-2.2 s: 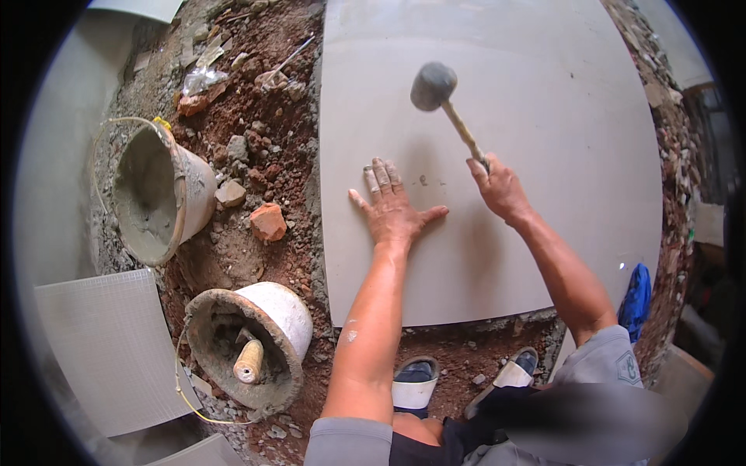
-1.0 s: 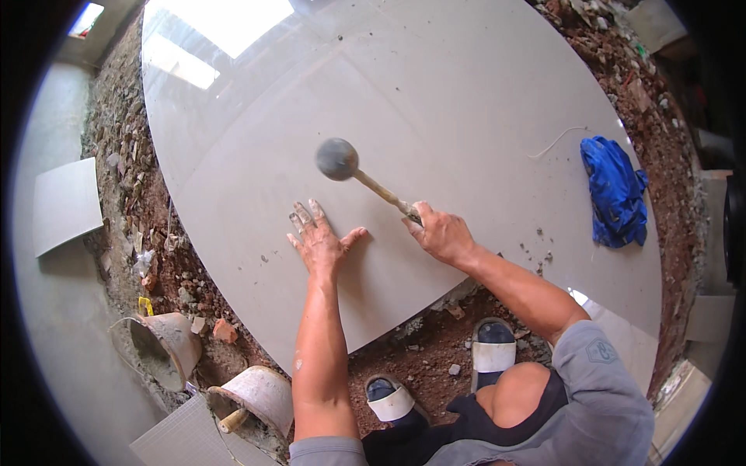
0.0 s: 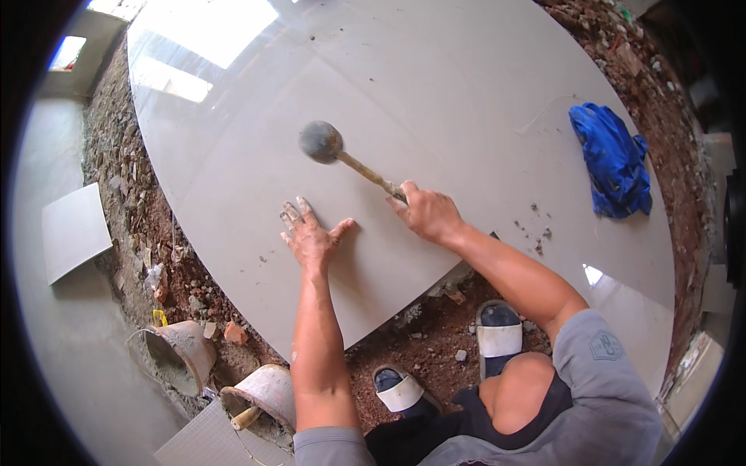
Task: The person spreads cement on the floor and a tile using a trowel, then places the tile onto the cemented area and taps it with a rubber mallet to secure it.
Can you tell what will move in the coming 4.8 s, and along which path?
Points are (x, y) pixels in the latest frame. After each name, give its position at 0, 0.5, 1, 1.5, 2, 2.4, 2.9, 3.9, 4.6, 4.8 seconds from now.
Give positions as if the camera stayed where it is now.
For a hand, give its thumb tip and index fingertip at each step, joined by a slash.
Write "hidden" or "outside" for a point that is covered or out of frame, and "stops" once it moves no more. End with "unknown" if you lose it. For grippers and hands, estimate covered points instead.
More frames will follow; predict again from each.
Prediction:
rubber mallet with wooden handle: (338, 153) (345, 200) (368, 201) (381, 204) (395, 182) (396, 199) (437, 253) (438, 219) (421, 183) (418, 180)
right hand: (387, 197)/(406, 193) (410, 259)/(422, 243) (430, 249)/(444, 238) (438, 247)/(452, 237) (448, 238)/(462, 229) (447, 260)/(458, 248) (473, 284)/(484, 266) (464, 240)/(482, 237) (448, 216)/(472, 217) (447, 214)/(475, 220)

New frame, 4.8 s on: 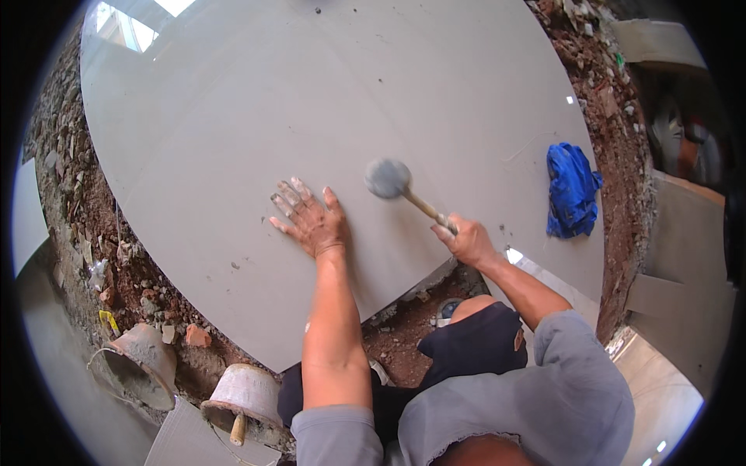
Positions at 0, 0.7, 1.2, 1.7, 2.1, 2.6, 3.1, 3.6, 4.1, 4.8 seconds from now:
rubber mallet with wooden handle: (403, 190) (403, 187) (315, 116) (235, 117) (178, 149) (193, 144) (198, 136) (181, 148) (169, 183) (406, 194)
right hand: (432, 230)/(451, 234) (420, 222)/(431, 216) (356, 153)/(370, 151) (256, 133)/(278, 122) (225, 135)/(248, 118) (234, 130)/(259, 112) (241, 134)/(265, 119) (226, 144)/(249, 127) (213, 165)/(238, 144) (434, 234)/(447, 235)

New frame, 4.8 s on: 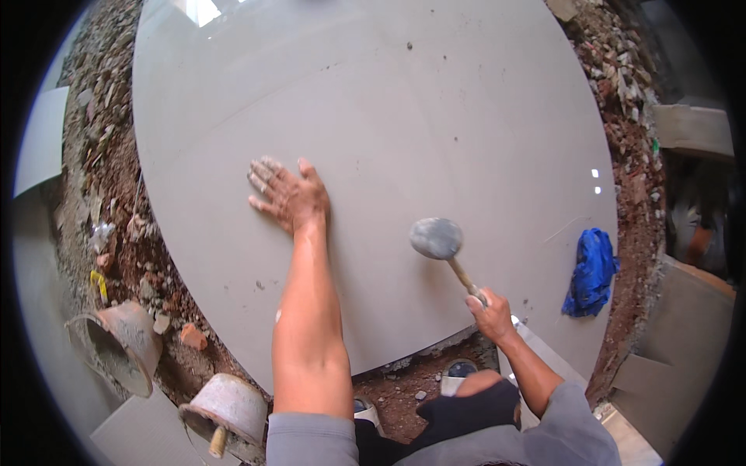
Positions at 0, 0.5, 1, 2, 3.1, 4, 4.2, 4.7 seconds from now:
rubber mallet with wooden handle: (448, 254) (473, 311) (543, 311) (426, 328) (443, 292) (323, 321) (329, 323) (326, 315)
left hand: (302, 163)/(262, 161) (371, 289)/(336, 267) (450, 317)/(449, 293) (379, 347)/(366, 309) (395, 341)/(377, 306) (333, 360)/(297, 350) (281, 379)/(261, 384) (328, 383)/(297, 367)
right hand: (467, 298)/(476, 301) (481, 354)/(485, 352) (526, 357)/(519, 361) (456, 363)/(462, 352) (464, 340)/(468, 332) (381, 351)/(396, 341) (387, 351)/(399, 339) (403, 344)/(422, 331)

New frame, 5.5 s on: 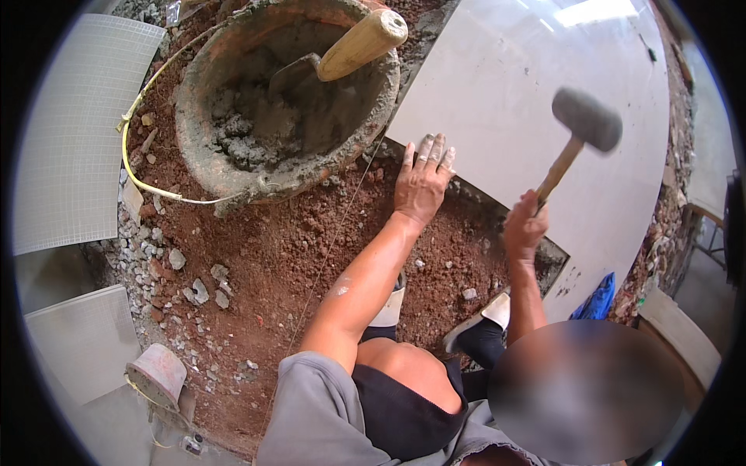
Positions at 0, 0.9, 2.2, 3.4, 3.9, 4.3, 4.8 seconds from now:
rubber mallet with wooden handle: (578, 136) (519, 89) (549, 123) (510, 53) (527, 114) (548, 110) (528, 106)
left hand: (451, 172)/(451, 149) (355, 199)/(344, 193) (465, 167)/(441, 105) stops
right hand: (520, 187)/(512, 200) (523, 145)/(539, 155) (521, 189)/(515, 199) (511, 103)/(511, 119) (513, 160)/(511, 174) (516, 181)/(515, 197) (527, 178)/(530, 189)

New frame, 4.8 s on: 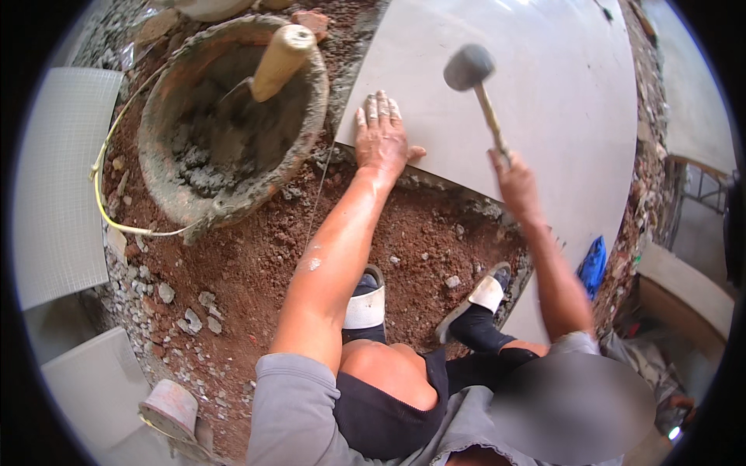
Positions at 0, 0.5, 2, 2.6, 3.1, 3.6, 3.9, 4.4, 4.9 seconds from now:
rubber mallet with wooden handle: (477, 85) (525, 184) (528, 141) (525, 137) (548, 109) (586, 90) (588, 68) (537, 2) (518, 10)
right hand: (487, 157)/(494, 167) (518, 224)/(520, 227) (526, 189)/(526, 193) (526, 182)/(527, 189) (549, 155)/(547, 162) (568, 118)/(565, 125) (567, 93)/(563, 104) (541, 50)/(541, 64) (530, 52)/(532, 68)

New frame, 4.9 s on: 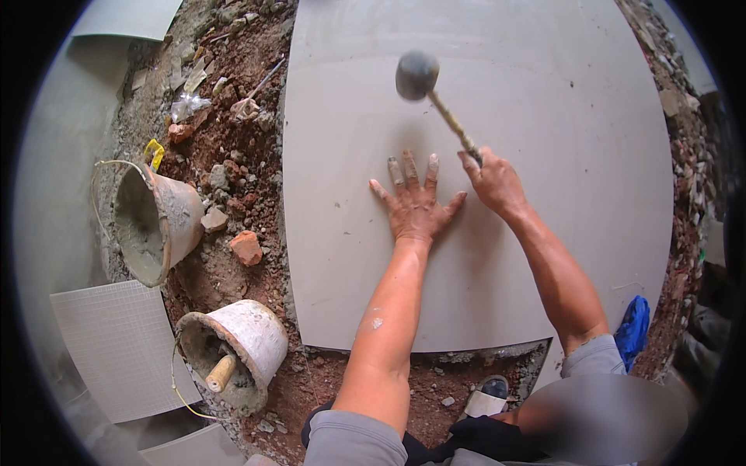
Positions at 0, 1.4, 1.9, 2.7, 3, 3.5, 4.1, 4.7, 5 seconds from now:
rubber mallet with wooden handle: (428, 92) (548, 143) (549, 153) (514, 264) (505, 278) (518, 275) (479, 309) (496, 289) (506, 276)
left hand: (462, 197)/(431, 155) (459, 194)/(440, 152) (468, 197)/(442, 148) (459, 220)/(447, 169) (467, 276)/(452, 224) unknown
right hand: (464, 155)/(482, 165) (557, 240)/(555, 245) (550, 226)/(554, 238) (529, 326)/(532, 324) (516, 341)/(519, 337) (516, 332)/(521, 333) (496, 355)/(511, 340) (510, 343)/(523, 329) (517, 334)/(530, 322)

